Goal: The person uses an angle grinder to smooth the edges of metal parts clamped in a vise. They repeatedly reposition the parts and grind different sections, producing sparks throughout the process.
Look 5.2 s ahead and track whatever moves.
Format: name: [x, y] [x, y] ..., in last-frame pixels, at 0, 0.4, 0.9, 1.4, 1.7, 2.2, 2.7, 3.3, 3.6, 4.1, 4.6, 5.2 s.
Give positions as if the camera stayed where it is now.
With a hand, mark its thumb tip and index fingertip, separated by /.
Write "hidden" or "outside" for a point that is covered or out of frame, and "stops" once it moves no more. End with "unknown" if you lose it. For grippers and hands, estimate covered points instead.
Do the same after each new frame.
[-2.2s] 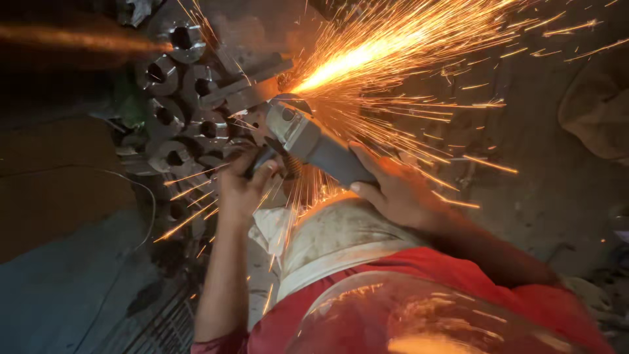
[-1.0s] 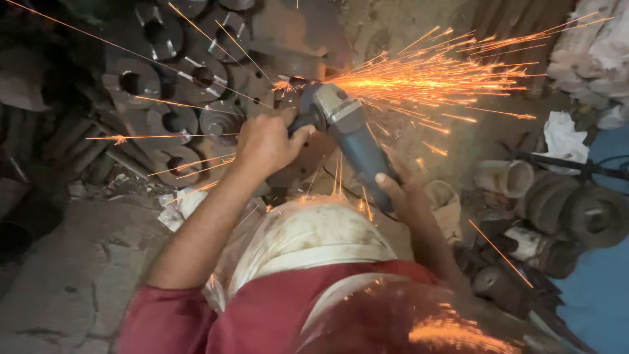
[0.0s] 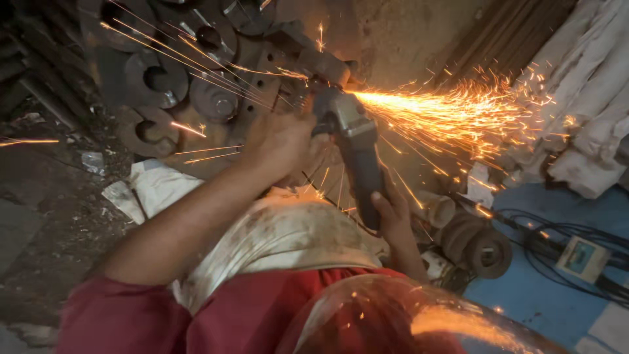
blue angle grinder: [357, 148] [364, 144] [348, 142] [347, 139] [358, 150] [355, 150] [347, 146] [341, 138] [346, 141] [364, 151] [351, 146] [350, 147]
left hand: [325, 140]/[308, 130] [333, 135]/[315, 126] [319, 135]/[302, 120] [313, 127]/[295, 114] [326, 137]/[310, 126] [324, 136]/[308, 127] [315, 132]/[301, 113] [306, 124]/[291, 108] [313, 128]/[299, 111] [328, 132]/[324, 108] [315, 130]/[307, 107] [317, 135]/[307, 111]
right hand: [375, 195]/[380, 167] [381, 193]/[381, 162] [367, 193]/[372, 165] [366, 190]/[372, 164] [371, 195]/[376, 166] [368, 195]/[370, 165] [362, 192]/[368, 165] [356, 187]/[363, 158] [358, 191]/[366, 164] [363, 197]/[382, 172] [353, 195]/[365, 165] [350, 194]/[366, 164]

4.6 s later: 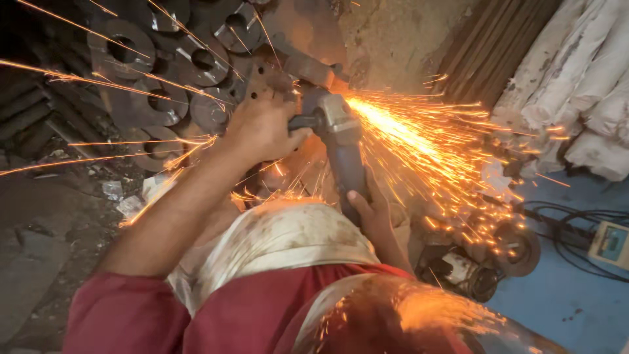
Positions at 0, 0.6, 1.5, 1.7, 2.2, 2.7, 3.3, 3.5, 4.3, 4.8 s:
blue angle grinder: [342, 147] [341, 148] [353, 160] [341, 148] [337, 145] [348, 152] [326, 142] [332, 143] [306, 124] [301, 122]
left hand: [304, 134]/[295, 114] [307, 138]/[296, 118] [317, 153]/[298, 138] [303, 141]/[282, 130] [305, 136]/[289, 114] [317, 141]/[302, 123] [293, 135]/[271, 121] [301, 134]/[282, 121] [268, 120]/[246, 112] [264, 118]/[245, 106]
right hand: [351, 195]/[361, 166] [347, 195]/[361, 164] [354, 202]/[370, 179] [347, 192]/[362, 164] [347, 193]/[353, 163] [351, 196]/[362, 171] [338, 189]/[343, 162] [341, 187]/[346, 158] [324, 167]/[333, 135] [320, 164]/[331, 133]

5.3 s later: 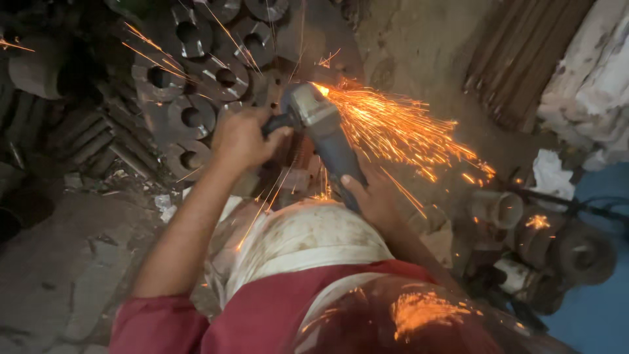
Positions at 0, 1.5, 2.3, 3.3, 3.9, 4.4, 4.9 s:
blue angle grinder: [327, 135] [357, 154] [352, 148] [339, 147] [360, 151] [345, 143] [337, 144]
left hand: [287, 132]/[266, 125] [323, 145]/[304, 138] [319, 141]/[303, 131] [303, 141]/[287, 134] [326, 142]/[308, 133] [313, 136]/[297, 123] [303, 136]/[286, 119]
right hand: [343, 178]/[354, 146] [366, 195]/[379, 169] [365, 191]/[373, 164] [354, 190]/[365, 165] [371, 186]/[381, 165] [360, 180]/[370, 154] [354, 182]/[363, 156]

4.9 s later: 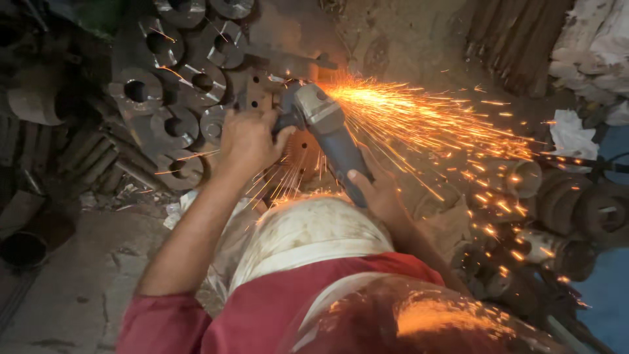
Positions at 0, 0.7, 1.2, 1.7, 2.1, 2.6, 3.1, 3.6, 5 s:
blue angle grinder: [330, 136] [349, 133] [343, 134] [340, 136] [358, 160] [329, 163] [395, 159] [371, 38] hidden
left hand: [292, 131]/[272, 114] [308, 129]/[290, 124] [302, 129]/[285, 114] [304, 130]/[290, 115] [319, 163]/[307, 149] [287, 188]/[272, 171] [320, 176]/[311, 148] [237, 262]/[222, 262] [352, 279]/[345, 280]
right hand: [352, 174]/[360, 146] [365, 171]/[377, 145] [359, 175]/[370, 143] [357, 176]/[368, 148] [380, 206]/[392, 171] [389, 218]/[379, 176] [419, 205]/[388, 181] [378, 94]/[393, 51] [273, 200]/[259, 193]

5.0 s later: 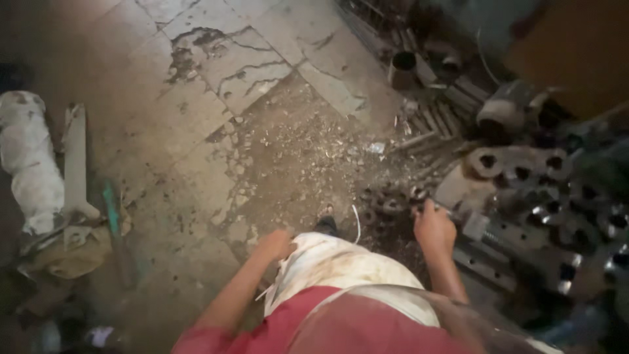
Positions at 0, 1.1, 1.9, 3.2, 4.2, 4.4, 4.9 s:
notched steel ring: [553, 265] [553, 265] [553, 265] [553, 265] [553, 278] [489, 234] [461, 224]
short dark metal rod: hidden [373, 187] hidden [290, 157] [387, 241] [390, 253] [371, 231]
threaded vise screw: [472, 225] [426, 196] [469, 206] hidden [554, 187] stops
left hand: [297, 246]/[293, 239] [377, 199]/[388, 187] [439, 217]/[435, 207] [294, 159]/[291, 156] [390, 256]/[395, 253] [397, 264]/[395, 261] [385, 240]/[385, 238]
right hand: [417, 209]/[428, 201] [437, 194]/[452, 192] [434, 185]/[457, 183] [470, 178]/[468, 173] [565, 278]/[572, 284] [515, 243]/[503, 242] [520, 216]/[524, 219]

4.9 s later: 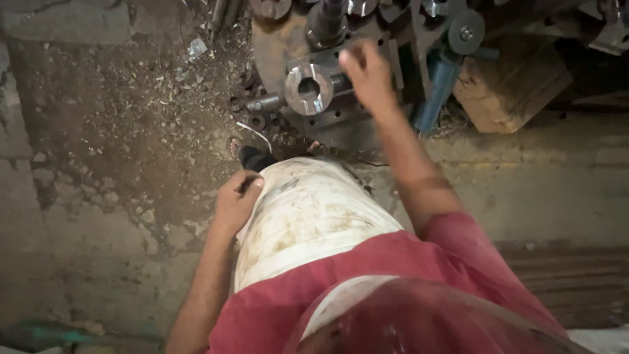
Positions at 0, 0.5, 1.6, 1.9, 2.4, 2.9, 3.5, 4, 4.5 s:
stepped steel shaft: [329, 18] [334, 15] [319, 83] [317, 79] [319, 81] [320, 78] [322, 74] [321, 76] [374, 130]
short dark metal rod: [244, 187] [250, 178] [252, 166] [262, 145] hidden hidden hidden hidden hidden
left hand: [262, 180]/[261, 177] [267, 171]/[264, 164] [268, 159]/[266, 155] [278, 140]/[269, 130] [313, 122]/[296, 60] [314, 121]/[295, 61] [314, 116]/[294, 63] [315, 118]/[296, 58] [315, 121]/[293, 57]
right hand: [334, 44]/[342, 38] [317, 2]/outside [318, 104]/[308, 66] [318, 98]/[304, 60] [316, 105]/[307, 62] [314, 102]/[311, 60] [321, 99]/[308, 58] [319, 101]/[310, 58] [365, 148]/[367, 117]

